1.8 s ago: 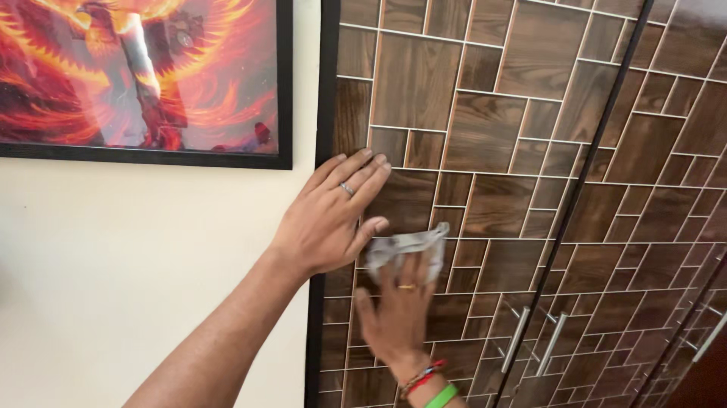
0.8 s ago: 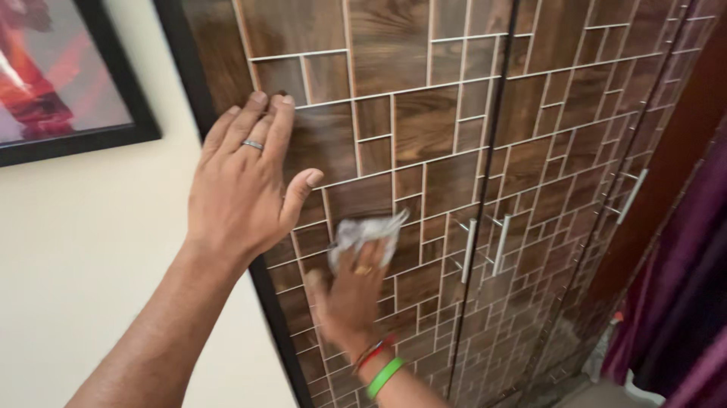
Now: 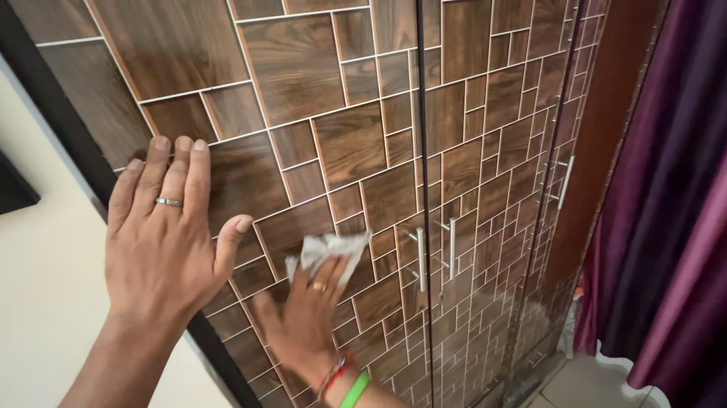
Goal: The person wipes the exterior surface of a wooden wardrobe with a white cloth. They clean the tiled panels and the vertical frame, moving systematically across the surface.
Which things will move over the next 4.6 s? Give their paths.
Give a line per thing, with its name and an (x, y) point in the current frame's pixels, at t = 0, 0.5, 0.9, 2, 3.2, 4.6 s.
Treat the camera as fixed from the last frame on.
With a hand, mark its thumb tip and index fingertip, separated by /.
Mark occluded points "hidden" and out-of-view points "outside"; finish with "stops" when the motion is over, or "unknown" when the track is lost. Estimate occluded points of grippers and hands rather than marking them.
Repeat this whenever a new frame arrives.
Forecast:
white cleaning cloth: (329, 255) (358, 260) (382, 261) (410, 260) (417, 294) (421, 228)
left hand: (249, 211)/(196, 143) (246, 209)/(196, 141) (254, 208)/(204, 140) (403, 230)/(423, 189) (397, 224)/(419, 182) (398, 220)/(419, 178)
right hand: (264, 295)/(312, 260) (306, 270)/(354, 248) (335, 267)/(381, 253) (368, 256)/(407, 258) (407, 313)/(418, 291) (417, 263)/(418, 236)

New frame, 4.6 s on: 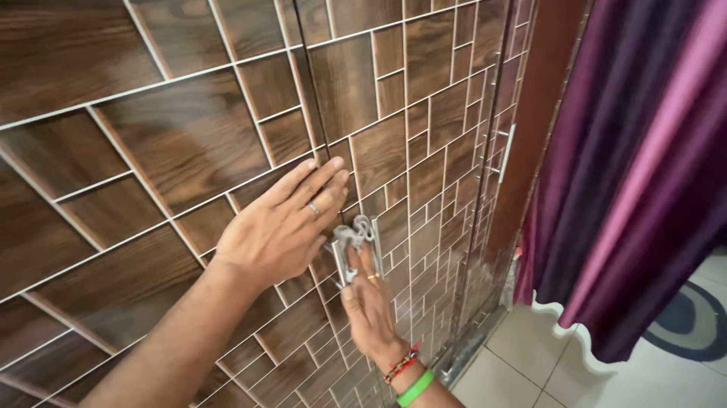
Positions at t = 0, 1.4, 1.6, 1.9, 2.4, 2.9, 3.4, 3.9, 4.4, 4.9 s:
white cleaning cloth: (356, 239) (366, 244) (363, 249) (365, 256) (362, 267) (362, 272) (347, 301) (361, 297) (369, 291) (381, 281)
left hand: (321, 239)/(344, 182) (323, 228)/(348, 179) (324, 230)/(349, 179) (325, 228)/(349, 178) (324, 229)/(348, 178) (329, 228)/(350, 177) stops
right hand: (351, 287)/(354, 246) (358, 289)/(359, 257) (362, 287)/(356, 259) (361, 294)/(360, 261) (360, 300)/(356, 267) (366, 299)/(360, 271) (340, 329)/(347, 299) (352, 315)/(367, 292) (362, 298)/(373, 280) (351, 306)/(377, 278)

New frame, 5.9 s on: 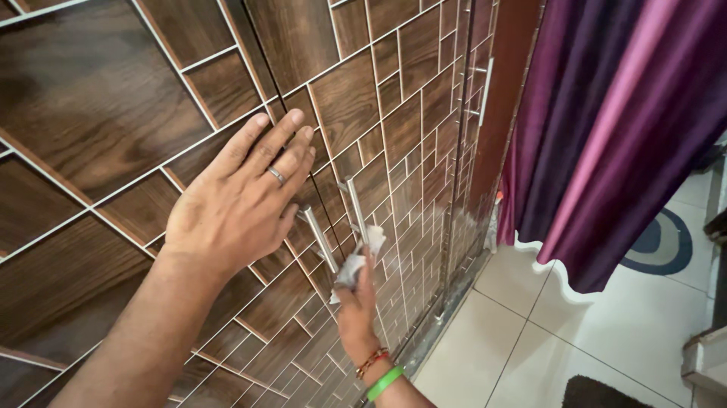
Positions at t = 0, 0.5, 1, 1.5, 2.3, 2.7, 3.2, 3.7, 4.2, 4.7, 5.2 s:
white cleaning cloth: (357, 262) (355, 262) (345, 264) (351, 279) (344, 280) (271, 304) (189, 229) outside outside hidden hidden
left hand: (293, 205)/(306, 140) (292, 202)/(307, 138) (294, 201)/(308, 136) (293, 203)/(308, 137) (292, 206)/(309, 137) (294, 212)/(296, 142) (245, 184)/(228, 80) (136, 134)/outside unknown
right hand: (339, 293)/(364, 250) (328, 279)/(357, 247) (315, 288)/(343, 253) (322, 287)/(349, 269) (314, 296)/(333, 281) (208, 365)/(264, 305) (128, 309)/(126, 229) outside outside unknown

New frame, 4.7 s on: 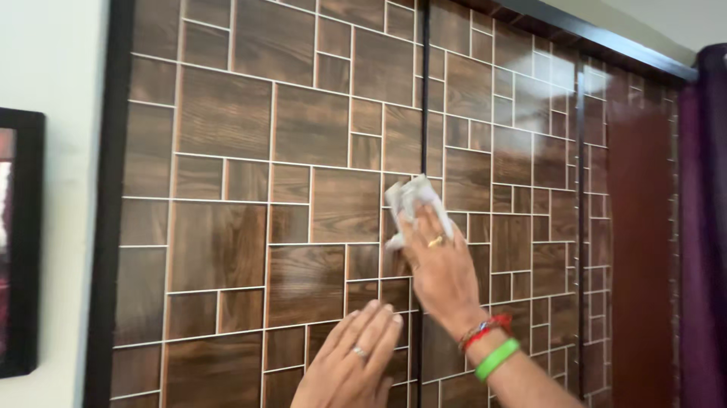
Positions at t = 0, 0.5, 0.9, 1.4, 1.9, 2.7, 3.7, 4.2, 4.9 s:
white cleaning cloth: (413, 209) (434, 184) (432, 202) (460, 193) (531, 211) (535, 221) (535, 210) (541, 184) (549, 197)
left hand: (387, 376)/(397, 316) (416, 365)/(415, 304) (390, 339)/(387, 315) (349, 341)/(340, 321) (417, 335)/(416, 285) (514, 283)/(524, 209) (520, 273)/(516, 217) (524, 257)/(526, 208) (534, 256)/(529, 200)
right hand: (408, 256)/(397, 227) (415, 225)/(427, 186) (418, 248)/(425, 204) (436, 236)/(449, 195) (529, 242)/(522, 216) (515, 262)/(524, 230) (533, 246)/(528, 217) (538, 221)/(533, 192) (541, 228)/(545, 205)

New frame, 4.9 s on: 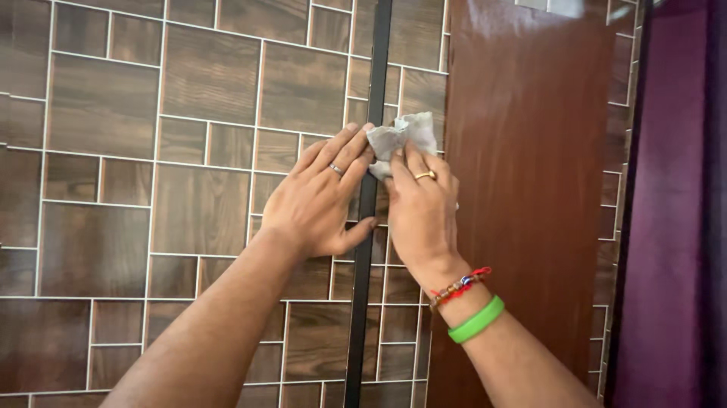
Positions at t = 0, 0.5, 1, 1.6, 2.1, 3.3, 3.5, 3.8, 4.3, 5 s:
white cleaning cloth: (400, 139) (402, 145) (402, 138) (403, 178) (390, 186) (389, 146) (404, 164) (386, 151) (378, 144) (400, 131)
left hand: (370, 221)/(365, 142) (373, 219)/(368, 141) (373, 218)/(364, 136) (370, 216)/(363, 131) (365, 213)/(357, 132) (370, 209)/(364, 132) (372, 208)/(365, 132) (370, 206)/(366, 131) (366, 205)/(360, 131) (368, 196)/(360, 134)
right hand: (389, 183)/(393, 151) (416, 173)/(403, 151) (407, 157)/(407, 153) (406, 188)/(402, 181) (400, 195)/(392, 185) (397, 161)/(393, 159) (404, 179)/(402, 176) (395, 167)/(392, 161) (390, 166)/(380, 155) (411, 148)/(404, 141)

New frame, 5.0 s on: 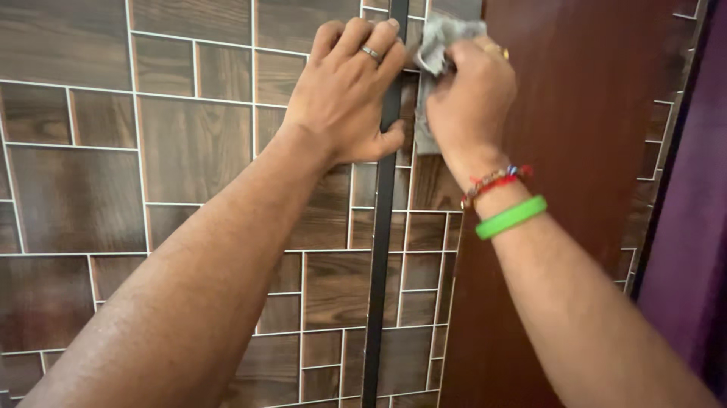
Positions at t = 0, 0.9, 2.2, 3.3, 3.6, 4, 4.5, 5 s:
white cleaning cloth: (440, 51) (434, 37) (438, 26) (427, 17) (422, 22) (424, 14) (418, 20) (419, 4)
left hand: (400, 129)/(394, 53) (403, 136)/(393, 44) (397, 106)/(390, 34) (398, 95)/(393, 21) (398, 87)/(399, 0) (401, 83)/(400, 3) (400, 79)/outside (403, 78)/outside
right hand: (450, 73)/(443, 63) (449, 61)/(437, 51) (450, 34)/(444, 30) outside outside (437, 36)/(422, 4) (435, 14)/(433, 1) outside

